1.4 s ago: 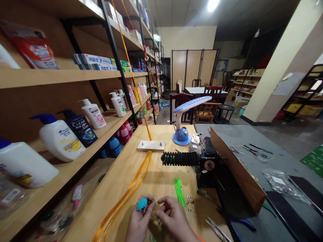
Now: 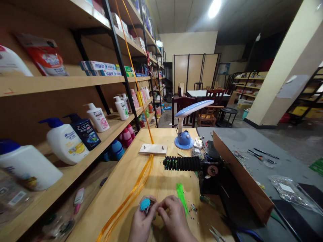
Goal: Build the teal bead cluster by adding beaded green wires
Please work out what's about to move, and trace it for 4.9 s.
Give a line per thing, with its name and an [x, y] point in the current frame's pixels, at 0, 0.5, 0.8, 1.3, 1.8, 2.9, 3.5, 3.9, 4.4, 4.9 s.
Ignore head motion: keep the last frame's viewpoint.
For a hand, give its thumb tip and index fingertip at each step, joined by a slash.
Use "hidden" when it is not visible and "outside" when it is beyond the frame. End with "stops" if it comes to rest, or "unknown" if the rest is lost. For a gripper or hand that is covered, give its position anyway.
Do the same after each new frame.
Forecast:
teal bead flower cluster: [145, 204] [144, 199] [145, 198] [158, 210] [162, 208] [165, 209] [165, 214] [165, 214] [165, 211] [171, 207]
dark lighter: [207, 201] [207, 201] [207, 201] [207, 201] [207, 201] [207, 201] [207, 201] [207, 201] [201, 203] [194, 206]
left hand: [158, 202]/[156, 201] [156, 197]/[154, 196] [155, 196]/[153, 194] [167, 213]/[167, 216] [169, 216]/[169, 215] [174, 206]/[172, 206] [174, 212]/[173, 216] [176, 211]/[173, 216] [178, 210]/[173, 215] [181, 205]/[179, 210]
right hand: [160, 208]/[159, 210] [158, 204]/[156, 204] [159, 204]/[156, 201] [159, 191]/[159, 191] [168, 188]/[169, 194] [173, 197]/[170, 198] [177, 213]/[176, 201] [177, 214]/[173, 201] [210, 204]/[203, 197] [196, 196]/[187, 215]

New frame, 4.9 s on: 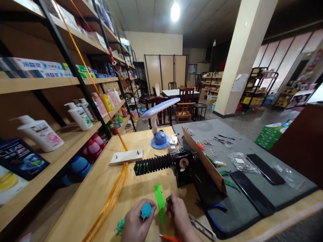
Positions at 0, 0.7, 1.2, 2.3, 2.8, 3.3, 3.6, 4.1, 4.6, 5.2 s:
teal bead flower cluster: [146, 211] [149, 210] [150, 211] [146, 212] [140, 213] [139, 213] [136, 213] [140, 215] stops
dark lighter: [169, 202] [166, 204] [166, 204] hidden [179, 196] [182, 198] stops
left hand: [155, 206]/[155, 210] [157, 206]/[158, 208] [157, 206]/[158, 210] [158, 208]/[156, 215] [154, 210]/[152, 214] [154, 212]/[151, 222] [146, 211]/[148, 218] [148, 213]/[148, 224] [146, 210]/[145, 221] [149, 209]/[146, 221]

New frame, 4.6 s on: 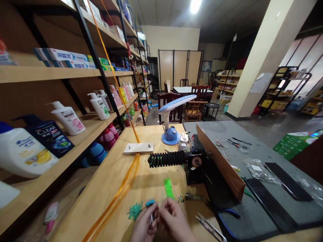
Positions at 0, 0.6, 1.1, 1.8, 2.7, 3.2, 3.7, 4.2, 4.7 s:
teal bead flower cluster: [150, 203] [150, 203] [150, 203] hidden [141, 198] [134, 188] [132, 197] [129, 207] [135, 221]
right hand: [158, 203]/[162, 211] [154, 206]/[161, 212] [156, 202]/[162, 210] [153, 209]/[158, 215] [152, 202]/[154, 210] [153, 204]/[152, 211] [153, 204]/[152, 211] [148, 207]/[154, 213] [156, 214]/[161, 220]

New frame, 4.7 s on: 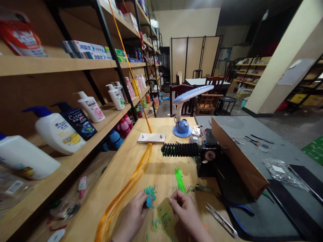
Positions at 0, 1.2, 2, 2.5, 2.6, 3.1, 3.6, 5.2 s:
teal bead flower cluster: [148, 201] [149, 199] [151, 198] [150, 199] [150, 201] [152, 200] [149, 200] [156, 194]
left hand: [146, 203]/[152, 206] [159, 198]/[160, 203] [161, 197]/[162, 202] [162, 198]/[162, 201] [163, 198]/[163, 202] [165, 198]/[163, 206] [163, 195]/[162, 202] [167, 198]/[167, 196]
right hand: [168, 198]/[172, 205] [160, 203]/[164, 211] [158, 202]/[163, 210] [162, 198]/[164, 207] [163, 198]/[164, 206] [160, 200]/[163, 210] [164, 197]/[164, 199] [168, 200]/[171, 206]

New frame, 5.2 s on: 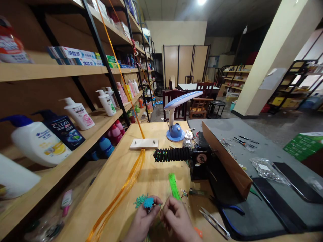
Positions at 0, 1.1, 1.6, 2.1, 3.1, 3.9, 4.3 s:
teal bead flower cluster: [148, 202] [148, 202] [148, 202] [148, 203] [150, 203] [156, 211] [146, 199]
left hand: [160, 205]/[160, 203] [159, 204]/[160, 205] [159, 204]/[160, 205] [160, 205]/[160, 205] [163, 203]/[161, 207] [162, 207]/[164, 200] [161, 199]/[158, 195]
right hand: [161, 208]/[165, 213] [158, 207]/[165, 213] [159, 207]/[165, 214] [159, 208]/[165, 213] [159, 204]/[162, 208] [163, 198]/[167, 204] [160, 201]/[162, 203]

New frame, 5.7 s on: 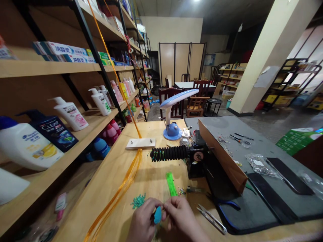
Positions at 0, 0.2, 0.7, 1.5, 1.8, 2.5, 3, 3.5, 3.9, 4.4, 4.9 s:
teal bead flower cluster: [157, 215] [149, 204] [148, 204] [145, 203] [147, 202] [148, 204] [149, 206] [149, 206] [149, 206] [150, 207] [149, 203]
orange fine-tip glue tube: [184, 223] [184, 223] [184, 223] [184, 223] [181, 217] [164, 207] [164, 212] [163, 212] [164, 206] [164, 210] [165, 209]
left hand: [160, 212]/[164, 212] [160, 200]/[158, 206] [159, 202]/[157, 207] [157, 201]/[154, 209] [158, 199]/[156, 205] [158, 201]/[159, 204] [160, 202]/[159, 208] [161, 202]/[159, 209] [159, 202]/[159, 204] [160, 203]/[160, 209] [161, 200]/[159, 205]
right hand: [161, 199]/[161, 210] [163, 197]/[165, 204] [173, 199]/[173, 202] [192, 204]/[191, 204] [185, 219]/[183, 222] [165, 208]/[160, 202] [168, 213]/[161, 211] [167, 214]/[161, 211] [168, 209]/[162, 204] [168, 212]/[162, 210] [169, 214]/[161, 211]

